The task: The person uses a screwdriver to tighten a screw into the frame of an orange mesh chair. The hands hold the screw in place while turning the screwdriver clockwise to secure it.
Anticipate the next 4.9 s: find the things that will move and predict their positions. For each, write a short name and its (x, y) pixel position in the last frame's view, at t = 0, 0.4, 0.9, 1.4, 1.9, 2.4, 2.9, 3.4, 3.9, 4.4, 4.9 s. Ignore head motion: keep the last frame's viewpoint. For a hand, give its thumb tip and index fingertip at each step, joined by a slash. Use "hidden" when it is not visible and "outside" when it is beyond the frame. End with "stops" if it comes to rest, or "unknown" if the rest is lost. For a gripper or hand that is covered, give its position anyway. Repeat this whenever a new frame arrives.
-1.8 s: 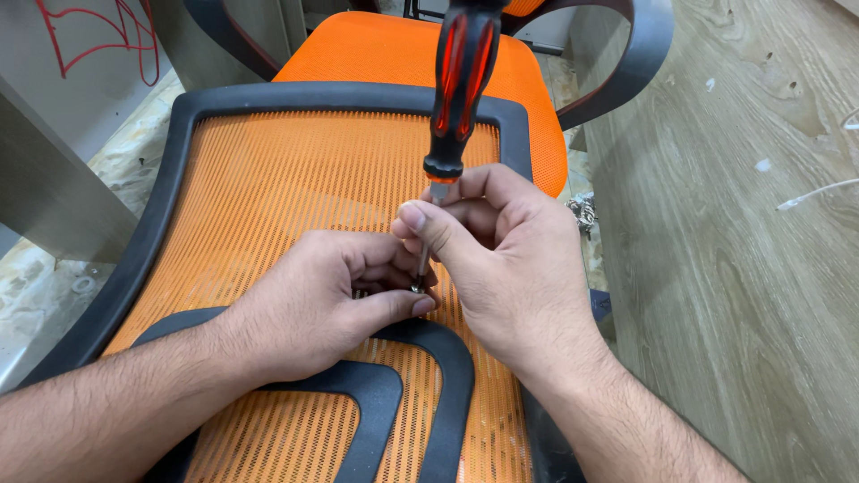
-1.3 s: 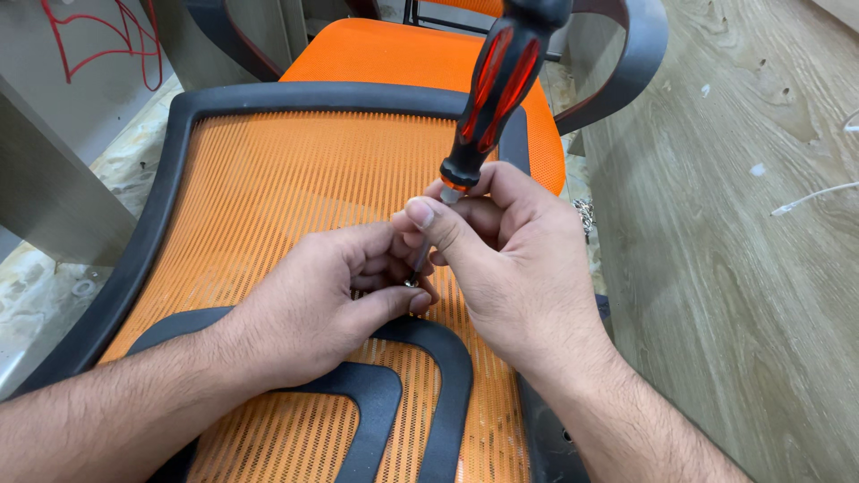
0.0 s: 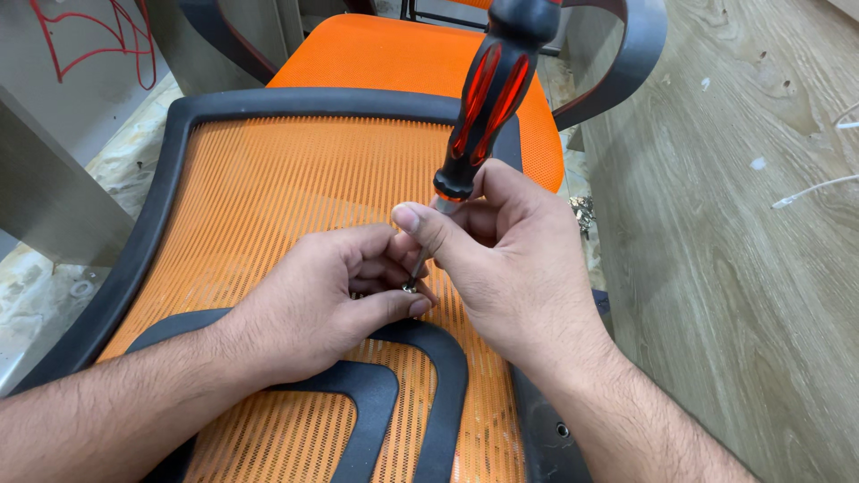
red and black screwdriver: (467, 153) (461, 148) (469, 141) (457, 150) (457, 150) (459, 157) (461, 162) (432, 156) (471, 148) (462, 148) (447, 155)
left hand: (417, 302)/(419, 276) (415, 300)/(425, 275) (421, 300)/(439, 263) (418, 300)/(430, 275) (421, 306)/(425, 284) (414, 306)/(425, 290) (419, 302)/(425, 287) (414, 310)/(431, 290) (416, 303)/(431, 284) (418, 299)/(436, 268) (417, 305)/(432, 273)
right hand: (416, 214)/(430, 207) (420, 213)/(432, 225) (430, 200)/(421, 214) (419, 215)/(423, 218) (418, 218)/(420, 217) (418, 224)/(417, 227) (414, 233)/(422, 231) (410, 222)/(417, 238) (422, 212)/(421, 217) (425, 211)/(414, 204) (412, 220)/(426, 220)

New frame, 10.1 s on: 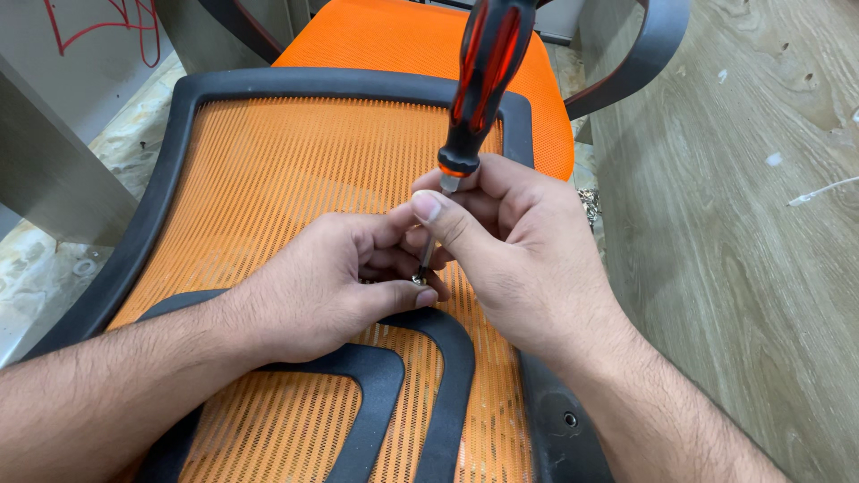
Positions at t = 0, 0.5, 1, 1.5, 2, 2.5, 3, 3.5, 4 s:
red and black screwdriver: (466, 137) (468, 135) (478, 140) (482, 145) (482, 131) (451, 140) (540, 120) (553, 114) (575, 117)
right hand: (429, 202)/(427, 207) (430, 202)/(434, 204) (430, 197)/(431, 199) (428, 195)/(447, 203) (437, 184)/(437, 187) (420, 202)/(435, 218) (489, 154)/(482, 162) (563, 165)/(541, 184) (576, 168)/(556, 196)

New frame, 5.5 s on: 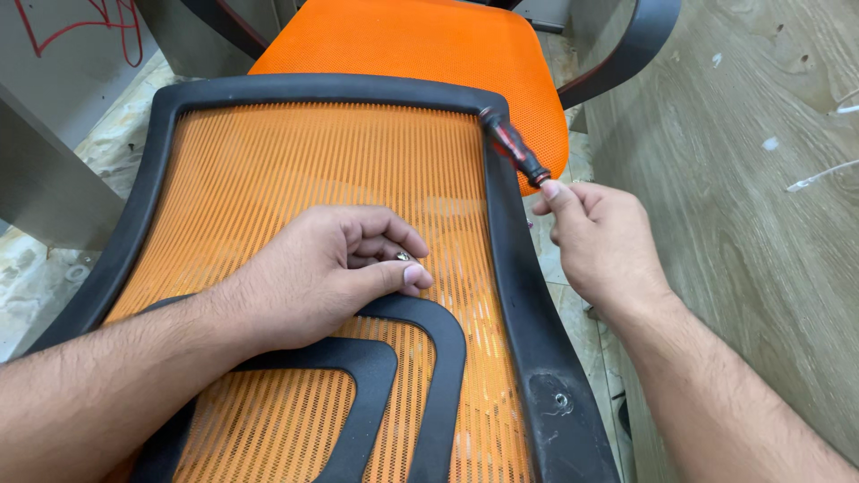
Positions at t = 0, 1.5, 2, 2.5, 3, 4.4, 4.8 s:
red and black screwdriver: (523, 158) (522, 118) (548, 102) (459, 135) (457, 140) (470, 125) (458, 122)
left hand: (421, 269)/(422, 258) (423, 268)/(419, 263) (416, 282)/(413, 266) (413, 287)/(401, 277) (410, 287)/(395, 265) (409, 287)/(416, 240) (404, 290)/(400, 251)
right hand: (554, 184)/(541, 216) (474, 179)/(475, 171) (463, 163)/(468, 159) (419, 203)/(426, 190) (421, 204)/(427, 199) (425, 200)/(428, 193) (419, 201)/(419, 195)

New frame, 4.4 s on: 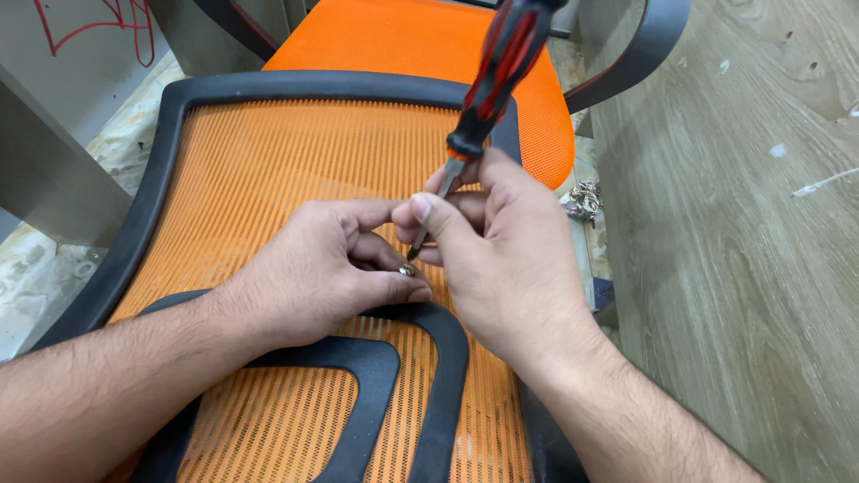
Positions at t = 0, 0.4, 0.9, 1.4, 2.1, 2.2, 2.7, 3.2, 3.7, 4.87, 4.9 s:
red and black screwdriver: (475, 125) (463, 122) (501, 115) (465, 129) (505, 111) (540, 103) (469, 122) (538, 100) (467, 130) (482, 118) (498, 114)
left hand: (413, 287)/(420, 240) (407, 290)/(403, 251) (419, 285)/(436, 221) (411, 286)/(395, 259) (419, 281)/(436, 230) (416, 282)/(432, 239) (423, 285)/(422, 265) (415, 282)/(426, 239) (412, 289)/(426, 243) (422, 281)/(433, 238) (425, 280)/(436, 237)
right hand: (430, 199)/(433, 192) (424, 200)/(424, 195) (428, 189)/(428, 174) (418, 205)/(421, 198) (438, 191)/(440, 189) (450, 180)/(449, 180) (426, 202)/(426, 194) (454, 175)/(449, 173) (430, 198)/(430, 196) stops

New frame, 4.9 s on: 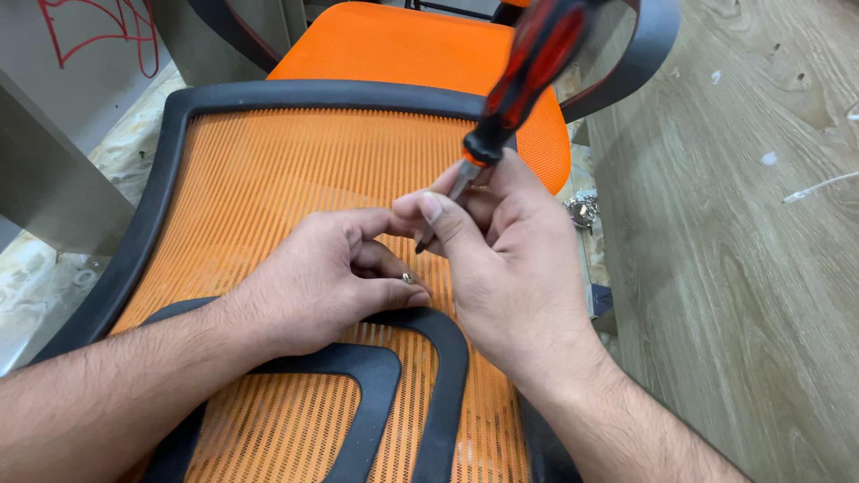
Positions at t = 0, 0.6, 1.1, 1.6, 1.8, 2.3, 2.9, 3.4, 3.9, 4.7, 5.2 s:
red and black screwdriver: (495, 126) (515, 144) (559, 159) (544, 150) (493, 160) (505, 147) (456, 140) (466, 136) stops
left hand: (424, 288)/(435, 245) (419, 279)/(415, 255) (427, 291)/(392, 276) (423, 295)/(401, 270) (419, 291)/(407, 262) (419, 288)/(412, 232) (418, 280)/(412, 243) (418, 280)/(418, 233) (416, 283)/(418, 242) (416, 286)/(410, 250) (413, 288)/(412, 255)
right hand: (431, 206)/(428, 201) (432, 201)/(445, 179) (465, 170)/(459, 187) (453, 185)/(460, 188) (436, 202)/(448, 206) (433, 199)/(441, 184) (409, 214)/(423, 224) (415, 212)/(441, 224) (419, 214)/(434, 222) (421, 212)/(429, 211) (424, 205)/(426, 208)

